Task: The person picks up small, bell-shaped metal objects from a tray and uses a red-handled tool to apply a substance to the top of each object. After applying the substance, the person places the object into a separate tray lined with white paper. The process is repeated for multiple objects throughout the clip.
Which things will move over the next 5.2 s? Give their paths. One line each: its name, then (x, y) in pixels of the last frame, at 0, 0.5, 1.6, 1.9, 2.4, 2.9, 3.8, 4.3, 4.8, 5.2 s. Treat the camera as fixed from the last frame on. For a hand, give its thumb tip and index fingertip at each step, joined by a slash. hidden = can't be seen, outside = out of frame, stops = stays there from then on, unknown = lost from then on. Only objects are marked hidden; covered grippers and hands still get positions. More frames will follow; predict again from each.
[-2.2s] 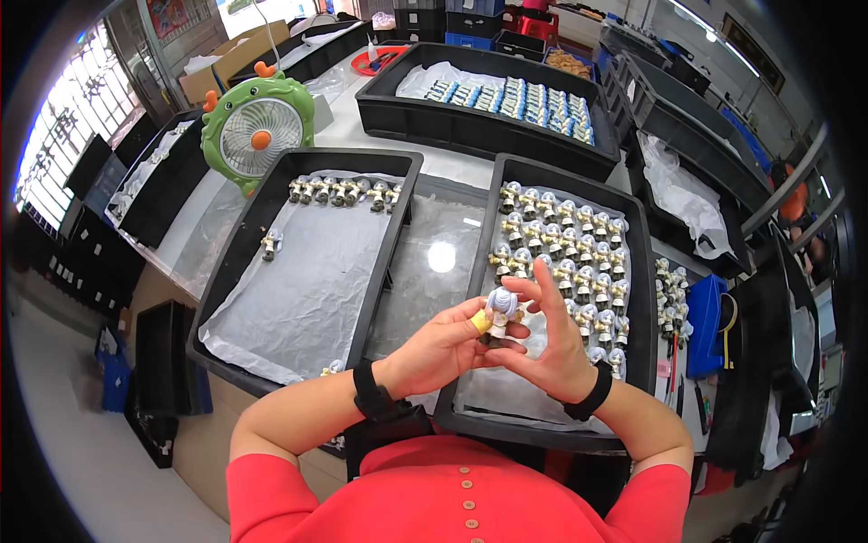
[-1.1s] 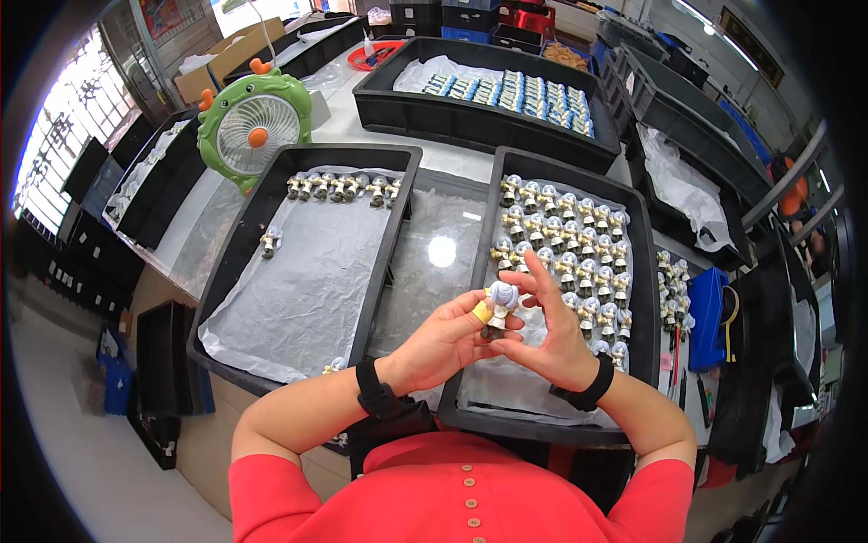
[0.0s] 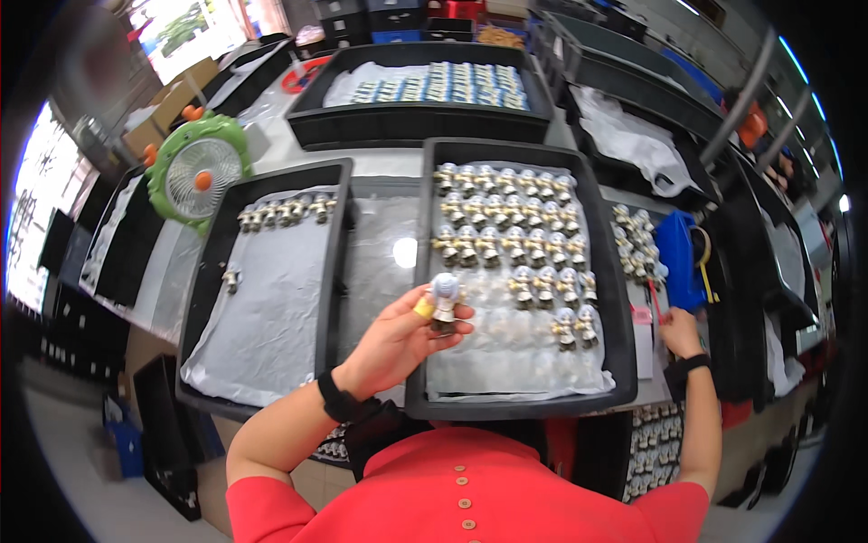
red-handled brush: (656, 304) (579, 202) (500, 239) (519, 211) (525, 207) (677, 244) (648, 299) (648, 299) hidden hidden
black craft knife: (665, 333) (665, 333) (665, 333) (665, 333) (665, 333) (665, 333) (665, 333) (674, 353) (500, 270) (462, 285)
left hand: (425, 294)/(455, 290) (429, 299)/(454, 290) (435, 298)/(462, 294) (430, 297)/(455, 292) (430, 301)/(456, 292) (425, 303)/(451, 298) (420, 302)/(446, 293) (429, 302)/(454, 288) (436, 302)/(458, 283) (437, 309)/(460, 286)
right hand: (664, 325)/(665, 320) (554, 221)/(552, 210) (465, 267)/(470, 257) (487, 232)/(492, 228) (487, 228)/(492, 224) (663, 267)/(669, 249) (682, 316)/(681, 311) (674, 333)/(676, 322) (515, 289)/(500, 264) (493, 304)/(465, 280)

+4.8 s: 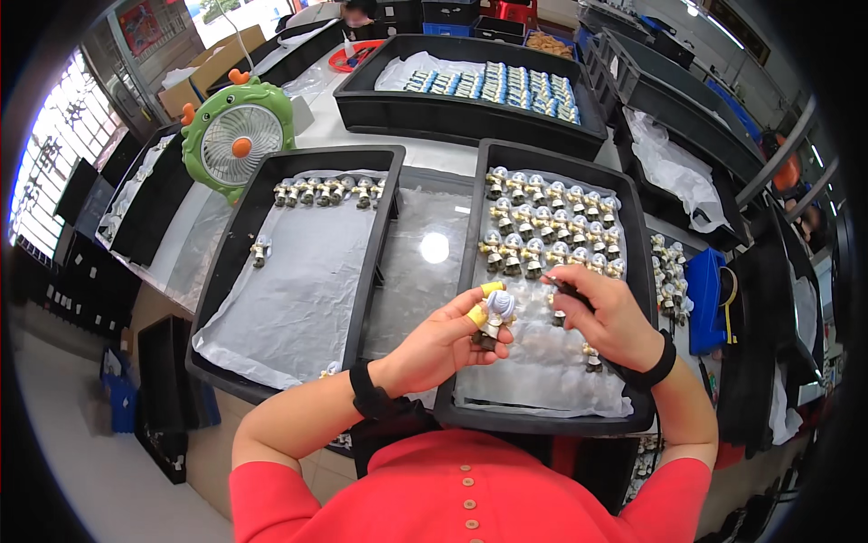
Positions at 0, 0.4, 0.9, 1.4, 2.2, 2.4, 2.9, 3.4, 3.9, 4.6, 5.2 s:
black craft knife: (567, 289) (526, 297) (525, 299) (528, 298) (529, 296) (530, 297) (532, 294) (529, 297) (532, 296) (532, 298) (540, 289)
right hand: (561, 306)/(551, 279) (538, 317)/(515, 289) (531, 314)/(509, 293) (537, 314)/(512, 297) (534, 310)/(512, 295) (535, 313)/(511, 296) (535, 309)/(512, 294) (535, 311)/(509, 295) (535, 311)/(511, 298) (536, 312)/(511, 296) (543, 298)/(522, 281)

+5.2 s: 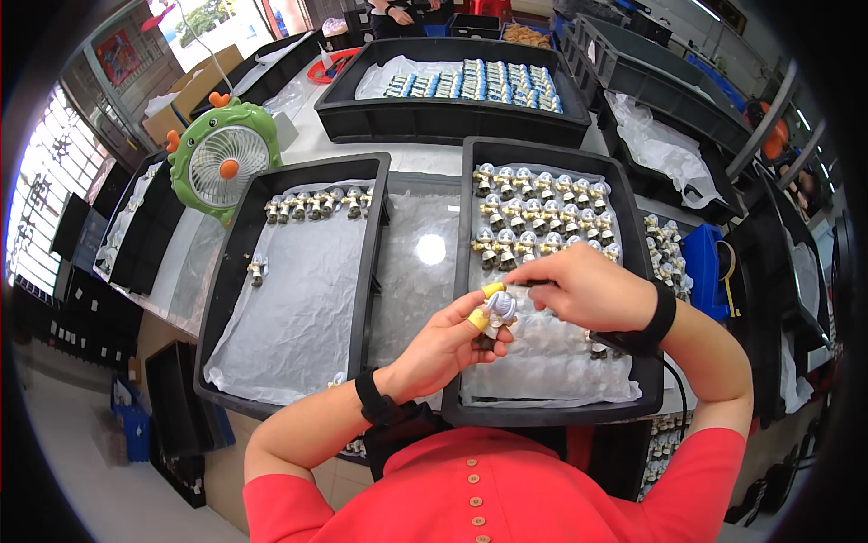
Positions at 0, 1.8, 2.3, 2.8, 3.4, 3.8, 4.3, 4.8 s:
white-haired figurine: (496, 318) (496, 293) (500, 300) (498, 310) (443, 275) (261, 239) stops
black craft knife: (533, 282) (687, 357) (687, 357) (687, 357) hidden hidden hidden hidden
left hand: (483, 310)/(505, 292) (479, 303)/(489, 271) (490, 335)/(475, 265) (499, 346)/(496, 280) (445, 290)/(443, 255) (269, 252)/(262, 239) stops
right hand: (538, 291)/(515, 276) (499, 304)/(493, 267) (510, 306)/(492, 271) (509, 308)/(501, 277) (517, 316)/(505, 264) (524, 295)/(510, 252) (523, 294)/(510, 259) (520, 297)/(508, 264)

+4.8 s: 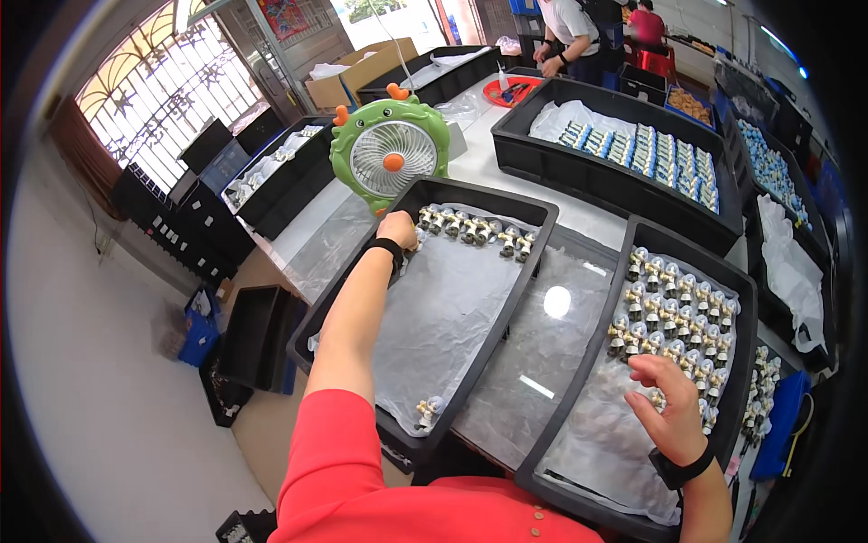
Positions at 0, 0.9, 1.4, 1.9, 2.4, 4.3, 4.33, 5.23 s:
white-haired figurine: (414, 240) (415, 240) (415, 238) (415, 263) (412, 269) stops
left hand: (411, 245)/(409, 233) (408, 240)/(408, 225) (415, 238)/(414, 225) (413, 264)/(413, 251) (408, 269)/(408, 255) (608, 388)/(626, 368) (609, 390)/(625, 366) (599, 407)/(612, 363)
right hand: (633, 397)/(637, 363) (626, 402)/(630, 375) (626, 401)/(629, 376) (627, 401)/(628, 377) (629, 400)/(630, 377) (606, 423)/(634, 352) stops

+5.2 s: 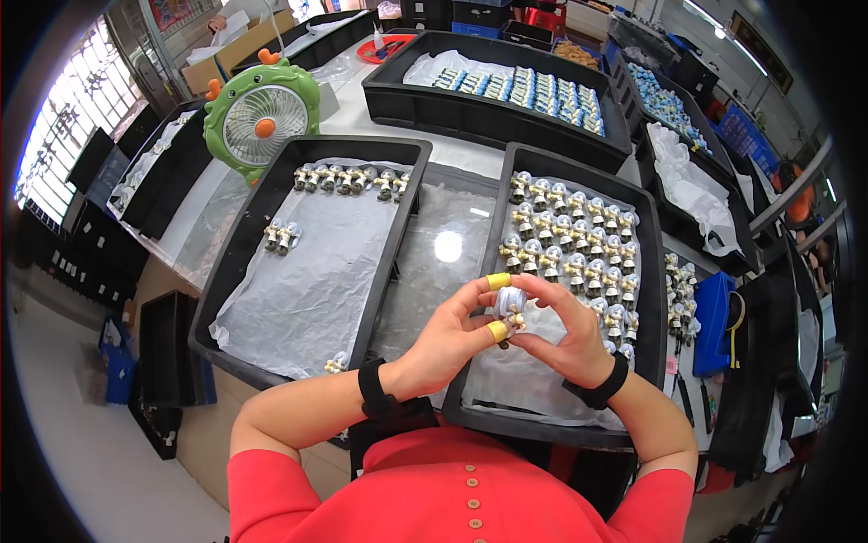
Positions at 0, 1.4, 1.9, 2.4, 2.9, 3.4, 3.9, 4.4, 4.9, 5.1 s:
left hand: (508, 324)/(510, 280) (488, 302)/(520, 286) (490, 299)/(518, 288) (489, 298)/(520, 287) (489, 295)/(518, 289) (495, 298)/(520, 277) (490, 298)/(517, 276) (492, 296)/(513, 288) (488, 294)/(506, 278) (486, 299)/(499, 275)
right hand: (517, 339)/(523, 278) (508, 356)/(532, 263) (509, 355)/(534, 262) (509, 351)/(530, 261) (507, 352)/(525, 271) (510, 350)/(531, 262) (511, 346)/(530, 259) (516, 339)/(519, 277) (518, 346)/(534, 267) (521, 348)/(540, 260)

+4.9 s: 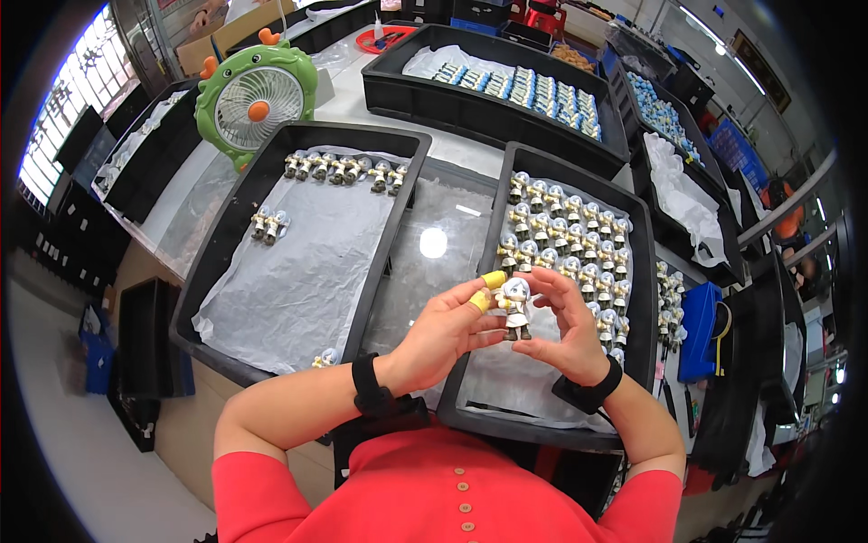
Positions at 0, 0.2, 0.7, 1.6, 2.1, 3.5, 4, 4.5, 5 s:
white-haired figurine: (515, 308) (517, 307) (520, 313) (516, 320) (500, 330) (496, 311) (489, 292) (296, 199) (290, 228)
left hand: (487, 295)/(504, 278) (485, 299)/(498, 275) (498, 317)/(518, 283) (498, 298)/(528, 295) (482, 284)/(530, 307) (473, 273)/(524, 287) (484, 270)/(499, 264) (299, 199)/(298, 187) (289, 223)/(277, 211)
right hand: (515, 348)/(534, 269) (518, 350)/(540, 263) (518, 360)/(518, 271) (508, 353)/(536, 294) (485, 374)/(550, 286) (504, 347)/(517, 279) (516, 338)/(530, 277) (538, 323)/(550, 265) (540, 320)/(551, 266)

